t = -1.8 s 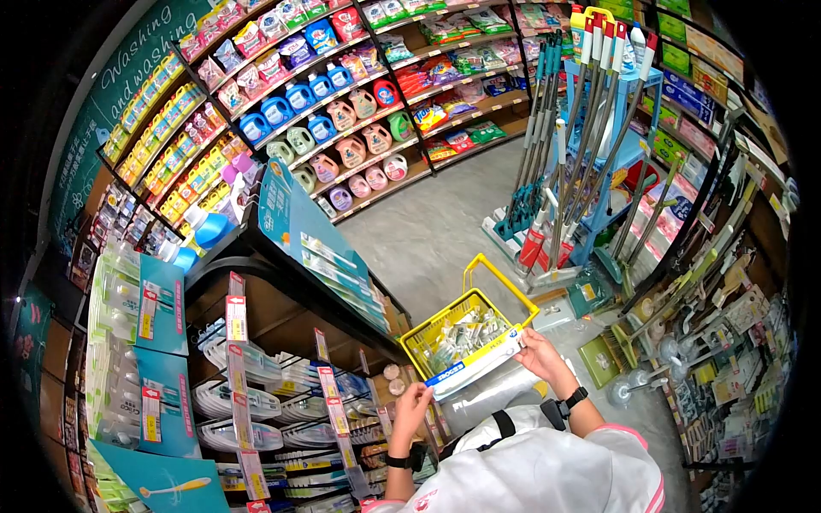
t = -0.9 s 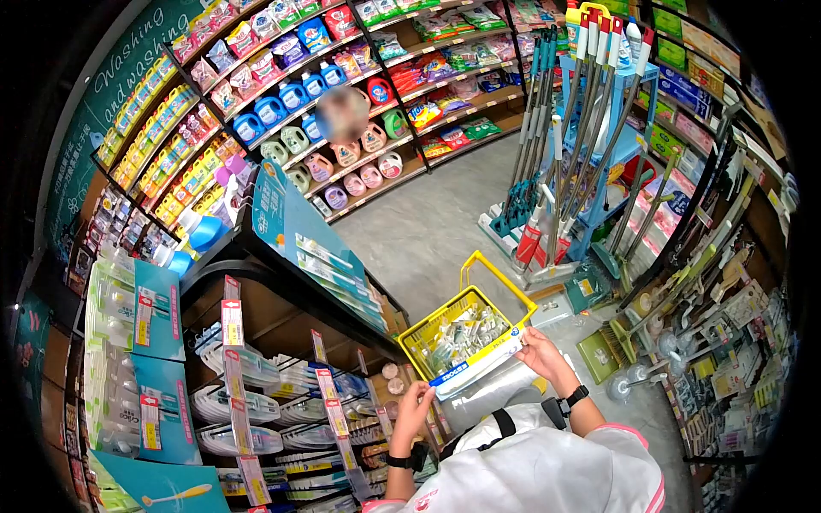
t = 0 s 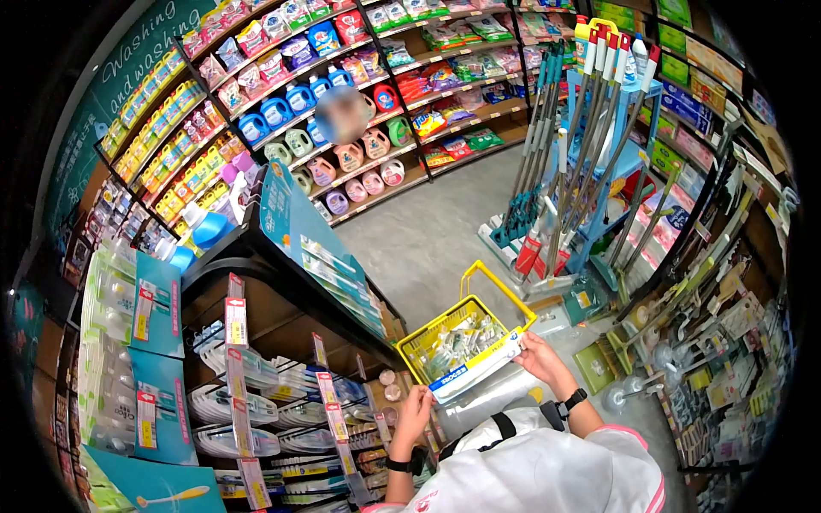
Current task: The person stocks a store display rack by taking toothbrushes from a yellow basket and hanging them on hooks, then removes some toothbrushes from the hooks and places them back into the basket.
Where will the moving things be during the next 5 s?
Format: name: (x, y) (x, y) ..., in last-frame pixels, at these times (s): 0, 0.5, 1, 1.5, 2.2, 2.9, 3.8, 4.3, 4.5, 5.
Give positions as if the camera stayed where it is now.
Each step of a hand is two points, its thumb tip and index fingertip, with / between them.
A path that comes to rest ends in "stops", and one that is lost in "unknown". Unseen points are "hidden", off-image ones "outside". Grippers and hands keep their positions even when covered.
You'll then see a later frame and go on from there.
blue, white and yellow toothbrush pack: (476, 367) (473, 370) (476, 372) (489, 362) (468, 333) (457, 292) (476, 338) (462, 338) (463, 342) (453, 343)
left hand: (430, 393)/(429, 392) (426, 397)/(425, 398) (427, 394)/(427, 396) (435, 388)/(435, 389) (431, 358)/(430, 363) (426, 306)/(428, 314) (445, 354)/(449, 358) (452, 359)/(449, 362) (466, 360)/(465, 362) (464, 416)/(463, 419)
right hand: (525, 336)/(518, 335) (520, 340)/(515, 338) (525, 343)/(518, 342) (538, 338)/(532, 336) (509, 306)/(505, 307) (489, 274)/(485, 277) (499, 319)/(496, 321) (480, 329)/(478, 328) (479, 339)/(477, 334) (469, 341)/(465, 336)

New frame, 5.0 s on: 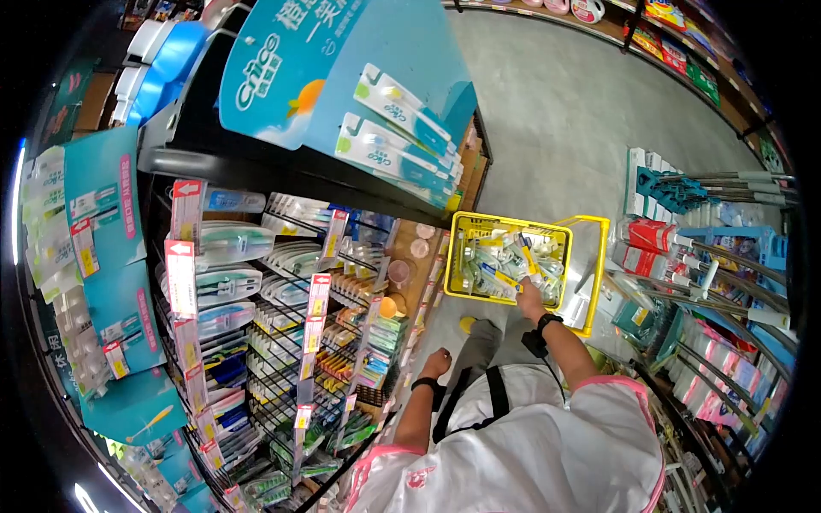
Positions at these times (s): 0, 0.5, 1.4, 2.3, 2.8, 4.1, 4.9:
blue, white and yellow toothbrush pack: (504, 278) (524, 269) hidden hidden hidden hidden hidden
teal and white toothbrush packs: hidden hidden hidden hidden hidden (296, 351) (317, 369)
left hand: (449, 356)/(448, 353) (433, 366)/(431, 361) (446, 403)/(450, 403) (345, 378)/(347, 374) (316, 367)/(305, 360) (314, 369)/(295, 362) (330, 384)/(312, 372)
right hand: (519, 293)/(522, 283) (521, 304)/(522, 302) (534, 293)/(539, 293) (369, 334)/(360, 323) (302, 358)/(285, 343) (301, 354)/(299, 337) (318, 375)/(313, 357)

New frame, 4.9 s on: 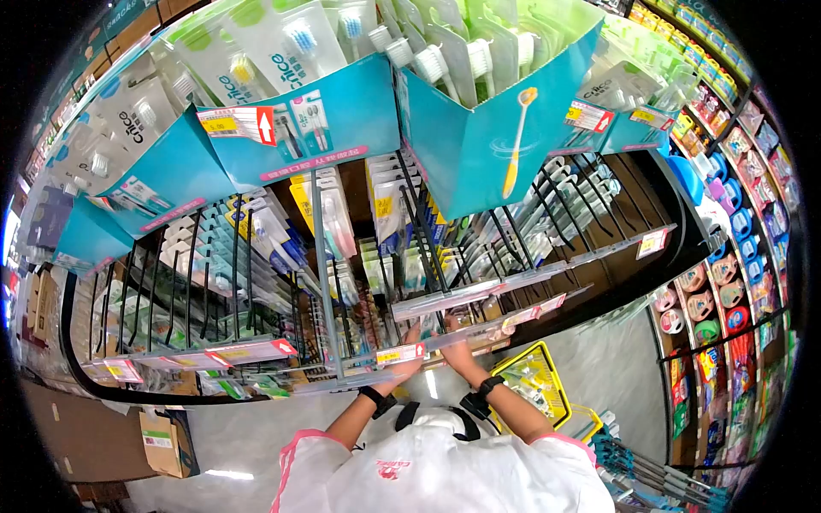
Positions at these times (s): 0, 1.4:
teal and white toothbrush packs: (432, 330) (441, 371)
left hand: (421, 351)/(418, 326) (429, 368)/(431, 362)
right hand: (433, 336)/(445, 320) (449, 373)/(448, 363)

